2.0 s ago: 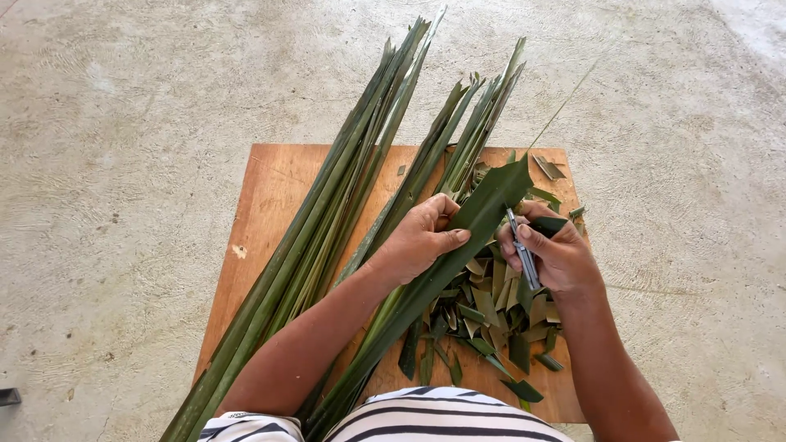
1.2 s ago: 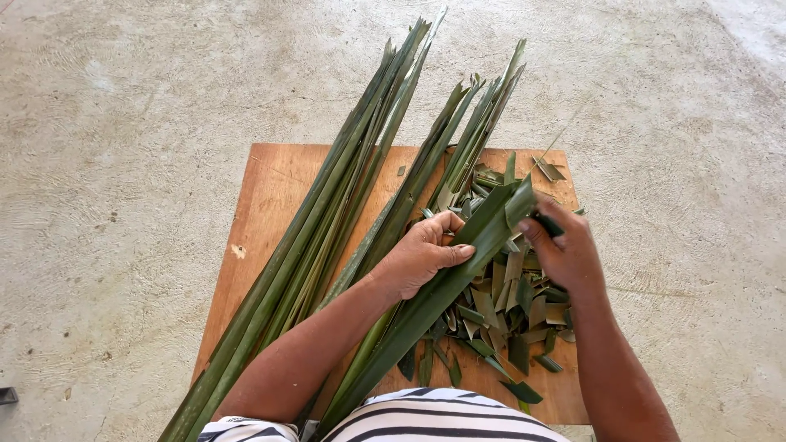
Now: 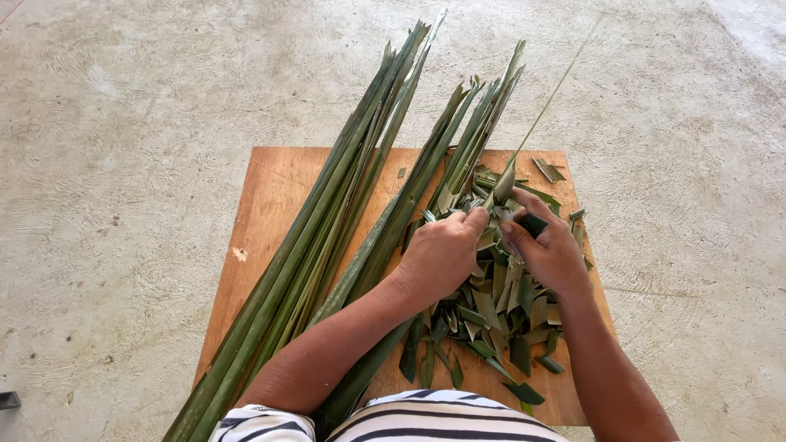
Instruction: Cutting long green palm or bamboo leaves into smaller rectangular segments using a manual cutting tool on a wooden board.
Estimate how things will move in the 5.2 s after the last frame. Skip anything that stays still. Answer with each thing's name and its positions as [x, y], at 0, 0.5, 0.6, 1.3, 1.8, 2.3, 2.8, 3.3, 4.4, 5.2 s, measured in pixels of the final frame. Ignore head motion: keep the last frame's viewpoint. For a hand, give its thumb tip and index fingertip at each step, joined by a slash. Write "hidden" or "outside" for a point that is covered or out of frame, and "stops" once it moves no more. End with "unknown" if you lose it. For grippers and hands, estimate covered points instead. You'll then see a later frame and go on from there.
gray utility knife: [511, 231] [543, 195] [554, 196] [568, 221] [527, 262] [529, 262] [536, 260] [525, 263] [531, 264] [522, 262]
long green palm leaf with bare midrib: [424, 277] [426, 290] [422, 290] [405, 316] [420, 308] [424, 307] [414, 298] [416, 301] [423, 298] [423, 306]
left hand: [473, 230]/[476, 220] [481, 247]/[484, 236] [477, 245]/[478, 234] [458, 272]/[463, 252] [456, 253]/[457, 256] [464, 253]/[462, 256] [456, 251]/[452, 238] [461, 253]/[458, 245] [455, 247]/[459, 252] [455, 259]/[464, 283]
right hand: [501, 224]/[507, 190] [538, 195]/[544, 168] [552, 192]/[556, 169] [574, 181]/[540, 176] [527, 235]/[494, 220] [528, 237]/[495, 217] [538, 236]/[503, 212] [519, 235]/[490, 213] [533, 239]/[498, 219] [523, 243]/[495, 222]

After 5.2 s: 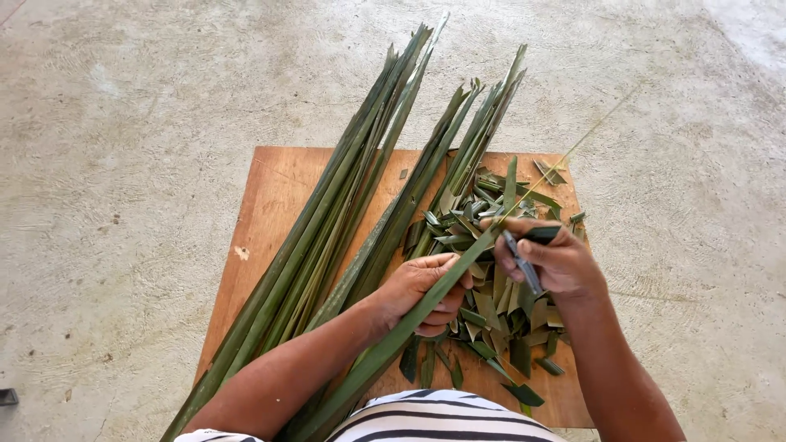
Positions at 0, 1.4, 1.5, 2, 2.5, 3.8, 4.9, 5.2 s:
gray utility knife: [523, 263] [581, 255] [557, 276] [508, 276] [511, 275] [539, 261] [568, 232] [539, 249]
long green palm leaf with bare midrib: [424, 307] [422, 275] [431, 264] [444, 265] [446, 263] [457, 260] [454, 287] [456, 286]
left hand: [456, 260]/[464, 284] [464, 249]/[456, 241] [472, 242]/[459, 226] [474, 238]/[473, 226] [479, 239]/[478, 227] [487, 216]/[476, 208] [495, 246]/[483, 235] [499, 251]/[486, 232]
right hand: [524, 244]/[496, 223] [591, 223]/[561, 209] [563, 250]/[530, 231] [506, 244]/[490, 234] [513, 248]/[503, 227] [546, 239]/[518, 213] [566, 207]/[562, 186] [548, 227]/[535, 204]

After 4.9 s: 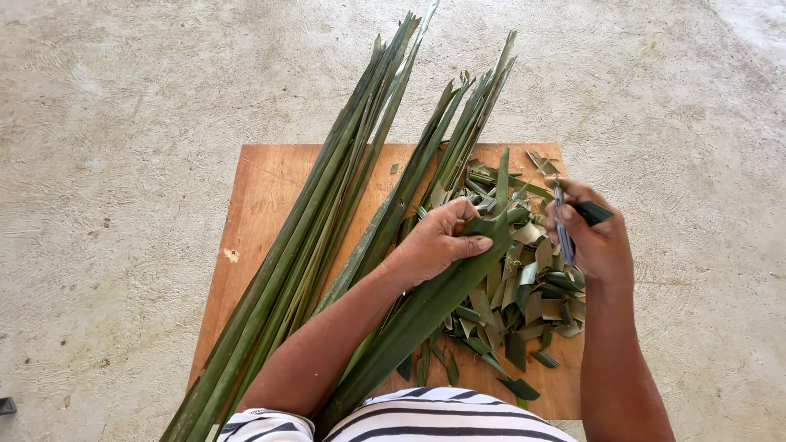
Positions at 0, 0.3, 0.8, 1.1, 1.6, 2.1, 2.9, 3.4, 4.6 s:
gray utility knife: [562, 227] [534, 245] [529, 252] [522, 252] [528, 245] [560, 205] [520, 258] [526, 213] [506, 264]
long green palm leaf with bare midrib: [450, 285] [452, 284] [452, 269] [455, 270] [460, 275] [455, 282] [439, 264] [442, 268] [410, 269]
left hand: [489, 243]/[477, 233] [494, 248]/[480, 230] [477, 235]/[468, 222] [479, 242]/[472, 225] [484, 250]/[477, 231] [486, 255]/[480, 239] [466, 243]/[484, 207] [482, 241]/[491, 226] [441, 249]/[450, 235]
right hand: [559, 202]/[555, 182] [541, 223]/[528, 201] [542, 234]/[508, 210] [523, 245]/[503, 217] [526, 248]/[519, 218] [557, 204]/[555, 184] [514, 232]/[506, 208] [521, 217]/[525, 189] [501, 234]/[481, 217]

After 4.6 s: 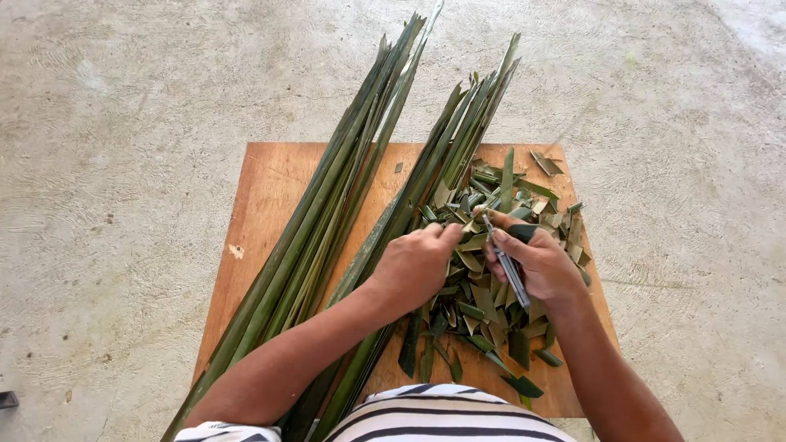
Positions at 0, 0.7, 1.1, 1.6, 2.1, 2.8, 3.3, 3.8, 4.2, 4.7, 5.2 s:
gray utility knife: [507, 263] [510, 269] [579, 219] [566, 223] [522, 259] [546, 242] [563, 242] [511, 269] [596, 233] [579, 229] [559, 237]
long green palm leaf with bare midrib: [411, 268] [402, 249] [394, 247] [387, 261] [427, 261] [427, 254] [418, 251] [407, 253] [384, 249] [384, 241] [391, 236]
left hand: [442, 248]/[452, 234] [456, 239]/[457, 226] [442, 230]/[438, 237] [433, 239]/[444, 227] [451, 235]/[457, 234] [449, 235]/[452, 228] [440, 231]/[441, 228] [432, 243]/[449, 231] [424, 237]/[427, 226] stops
right hand: [503, 233]/[483, 217] [515, 234]/[489, 222] [594, 182]/[567, 178] [576, 192]/[564, 188] [523, 231]/[493, 208] [551, 212]/[529, 199] [576, 213]/[544, 189] [510, 238]/[485, 212] [614, 199]/[585, 176] [593, 192]/[568, 177] [571, 198]/[551, 186]

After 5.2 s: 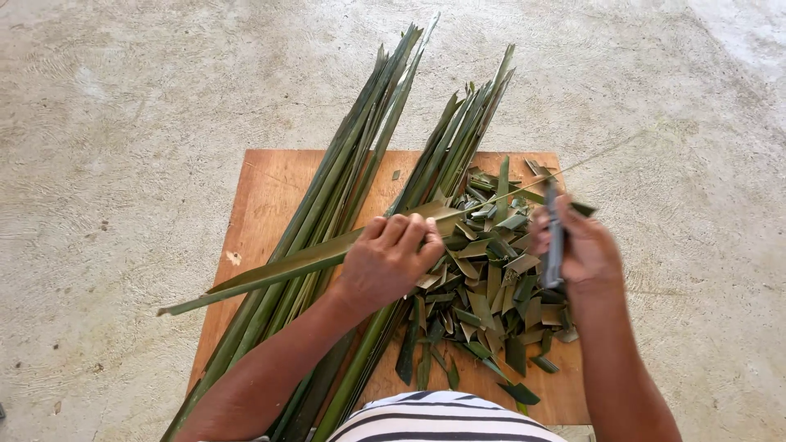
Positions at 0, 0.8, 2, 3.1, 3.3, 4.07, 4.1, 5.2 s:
gray utility knife: [553, 238] [517, 273] [499, 234] [501, 255] [500, 255] [502, 227] [502, 226] [551, 231]
long green palm leaf with bare midrib: [387, 238] [397, 232] [448, 241] [441, 228] [446, 234] [444, 238] [444, 238] [418, 242]
left hand: [425, 237]/[426, 228] [415, 210]/[418, 205] [467, 218]/[463, 207] [461, 218]/[468, 201] [471, 227]/[473, 205] [467, 226]/[475, 213] [467, 225]/[474, 214] [457, 230]/[458, 216]
right hand: [563, 200]/[544, 188] [516, 248]/[488, 231] [499, 229]/[503, 230] [499, 225]/[487, 218] [502, 224]/[492, 211] [497, 221]/[506, 194] [497, 221]/[508, 192] [552, 204]/[536, 194]

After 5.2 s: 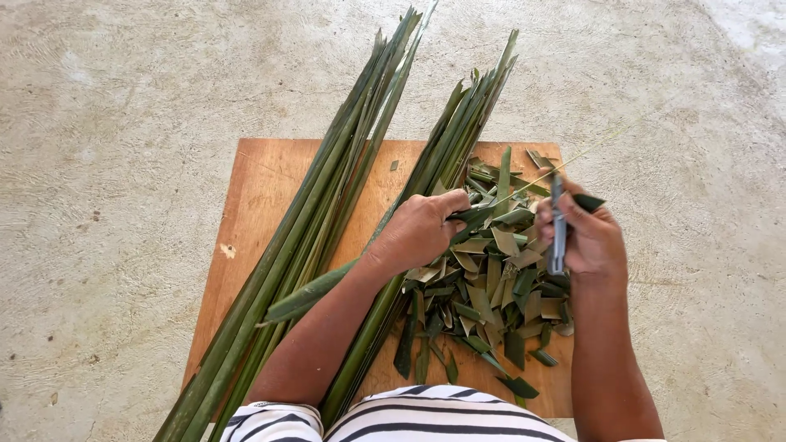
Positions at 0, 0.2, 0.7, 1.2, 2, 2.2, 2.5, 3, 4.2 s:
gray utility knife: [558, 227] [555, 236] [567, 227] [535, 239] [562, 226] [515, 252] [561, 229] [532, 247] [570, 226]
long green palm leaf with bare midrib: [424, 236] [420, 228] [423, 228] [423, 225] [429, 240] [438, 238] [438, 242] [440, 246] [431, 202]
left hand: [464, 224]/[465, 210] [450, 215]/[460, 205] [456, 219]/[469, 210] [450, 219]/[471, 211] [455, 216]/[453, 211] [461, 216]/[460, 218] [460, 219]/[460, 223] [462, 224]/[463, 230] [466, 216]/[486, 197]
right hand: [560, 200]/[543, 189] [571, 203]/[542, 181] [568, 194]/[555, 178] [537, 214]/[515, 189] [573, 196]/[553, 174] [521, 231]/[497, 197] [560, 211]/[538, 185] [531, 236]/[506, 206] [583, 194]/[549, 179]

